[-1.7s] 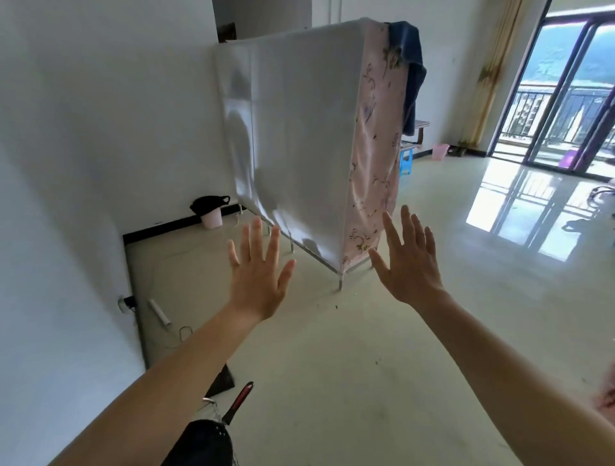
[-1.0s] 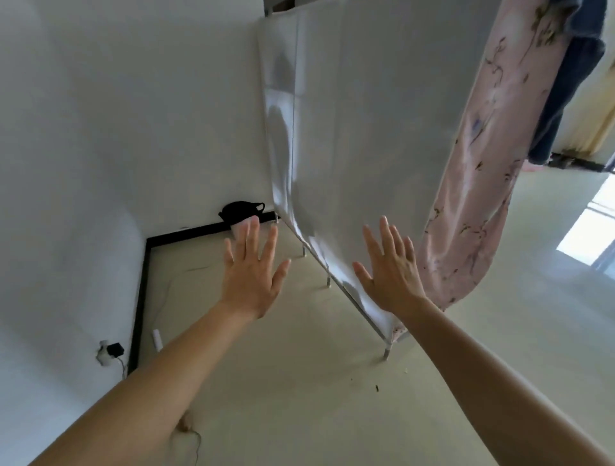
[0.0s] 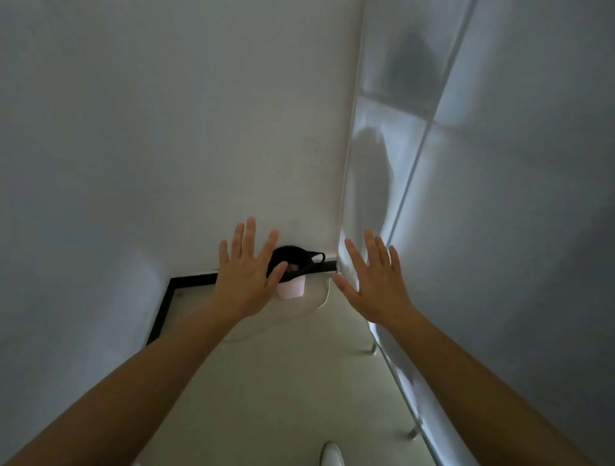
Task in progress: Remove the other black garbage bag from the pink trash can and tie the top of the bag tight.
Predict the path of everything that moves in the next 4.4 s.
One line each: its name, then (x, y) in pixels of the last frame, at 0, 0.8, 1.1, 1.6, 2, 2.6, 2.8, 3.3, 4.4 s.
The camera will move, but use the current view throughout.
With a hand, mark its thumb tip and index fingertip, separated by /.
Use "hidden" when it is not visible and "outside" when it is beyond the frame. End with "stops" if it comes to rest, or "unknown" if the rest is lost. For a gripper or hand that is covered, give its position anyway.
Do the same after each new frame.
black garbage bag: (292, 261) (292, 261) (292, 261) (292, 261) (288, 260) (291, 258) (289, 254) (284, 224) (224, 250)
left hand: (283, 261)/(270, 231) (270, 173)/(262, 161) (268, 180)/(262, 174) (269, 248)/(261, 249) (265, 262)/(266, 269) (284, 251)/(280, 248) (275, 242)/(273, 243) (267, 212)/(265, 212) (207, 248)/(202, 245)
right hand: (338, 275)/(349, 240) (305, 182)/(311, 166) (299, 185)/(307, 175) (305, 243)/(313, 238) (303, 263)/(308, 266) (308, 264)/(318, 275) (308, 264)/(308, 268) (301, 221)/(299, 222) (245, 245)/(246, 246)

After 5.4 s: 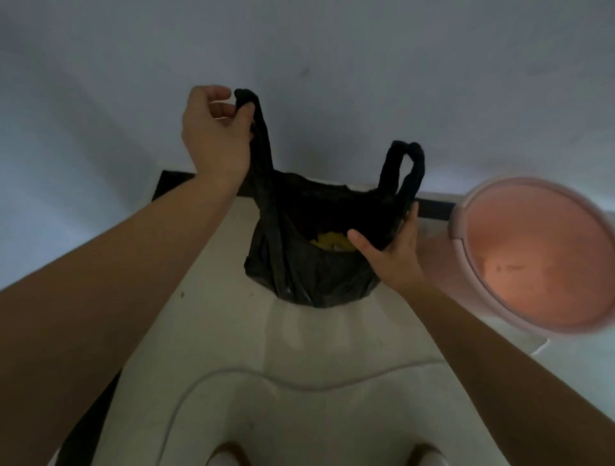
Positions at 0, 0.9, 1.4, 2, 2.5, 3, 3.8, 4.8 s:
black garbage bag: (317, 245) (312, 270) (312, 256) (342, 304) (334, 304) (322, 291) (320, 287) (328, 259)
left hand: (250, 105)/(232, 97) (301, 190)/(291, 184) (284, 169)/(273, 182) (330, 228)/(337, 240) (323, 222)/(335, 236) (318, 224)/(326, 222) (301, 221)/(305, 222) (297, 227)/(295, 231)
right hand: (348, 233)/(412, 202) (352, 212)/(354, 202) (361, 205)/(362, 223) (332, 260)/(342, 255) (369, 191)/(367, 182) (333, 244)/(327, 222) (346, 202)/(336, 201) (343, 223)/(350, 218)

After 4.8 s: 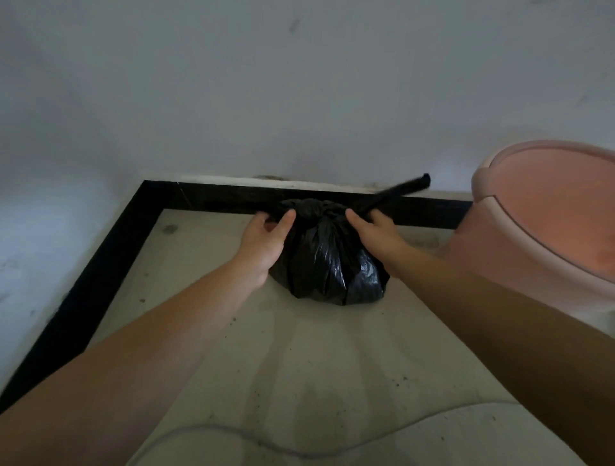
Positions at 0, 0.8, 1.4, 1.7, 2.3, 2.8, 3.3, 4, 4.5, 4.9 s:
black garbage bag: (329, 256) (332, 259) (328, 275) (331, 271) (331, 284) (328, 287) (330, 270) (318, 269) (321, 276) (317, 283)
left hand: (289, 210)/(287, 220) (272, 222)/(282, 236) (306, 210)/(317, 224) (300, 235)/(302, 227) (311, 209)/(311, 222) (309, 218)/(323, 229) (292, 198)/(312, 204) (309, 232)/(301, 228) (307, 244)/(291, 223) (306, 249)/(295, 240)
right hand: (345, 202)/(352, 212) (374, 220)/(384, 221) (342, 220)/(344, 222) (345, 220)/(337, 207) (336, 242)/(335, 240) (317, 237)/(320, 224) (377, 157)/(361, 174) (347, 198)/(349, 216) (343, 242)/(329, 211) (331, 246)/(326, 244)

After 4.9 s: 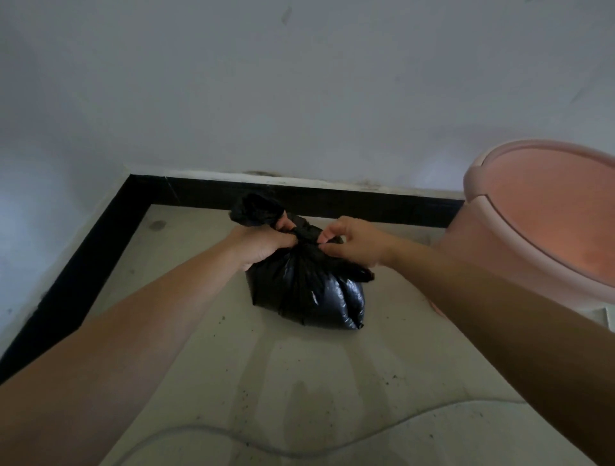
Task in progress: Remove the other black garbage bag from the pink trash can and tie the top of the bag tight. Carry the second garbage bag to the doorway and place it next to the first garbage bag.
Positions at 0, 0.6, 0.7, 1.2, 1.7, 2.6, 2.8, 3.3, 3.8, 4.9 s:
black garbage bag: (307, 282) (313, 276) (312, 274) (300, 271) (308, 273) (316, 273) (311, 270) (309, 329) (261, 328) hidden
left hand: (296, 247)/(286, 238) (290, 225)/(299, 212) (292, 218)/(298, 207) (291, 233)/(283, 213) (306, 225)/(298, 210) (286, 237)/(248, 234) (279, 236)/(278, 238) (266, 332)/(257, 321) (95, 262)/(144, 277) unknown
right hand: (322, 244)/(317, 242) (321, 236)/(321, 239) (321, 236)/(319, 238) (322, 252)/(320, 249) (319, 227)/(316, 223) (352, 253)/(381, 237) (333, 261)/(360, 231) (343, 324)/(351, 291) (409, 273)/(389, 202) unknown

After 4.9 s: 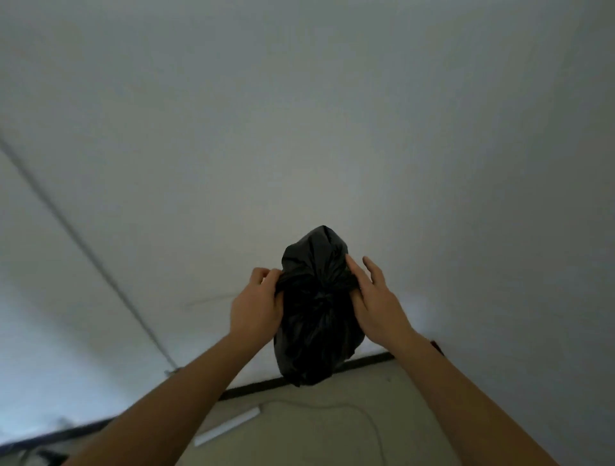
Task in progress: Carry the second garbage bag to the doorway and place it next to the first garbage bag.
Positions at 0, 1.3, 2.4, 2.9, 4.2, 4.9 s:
black garbage bag: (317, 306) hidden outside outside outside outside
right hand: (354, 287)/(348, 257) outside outside outside outside outside

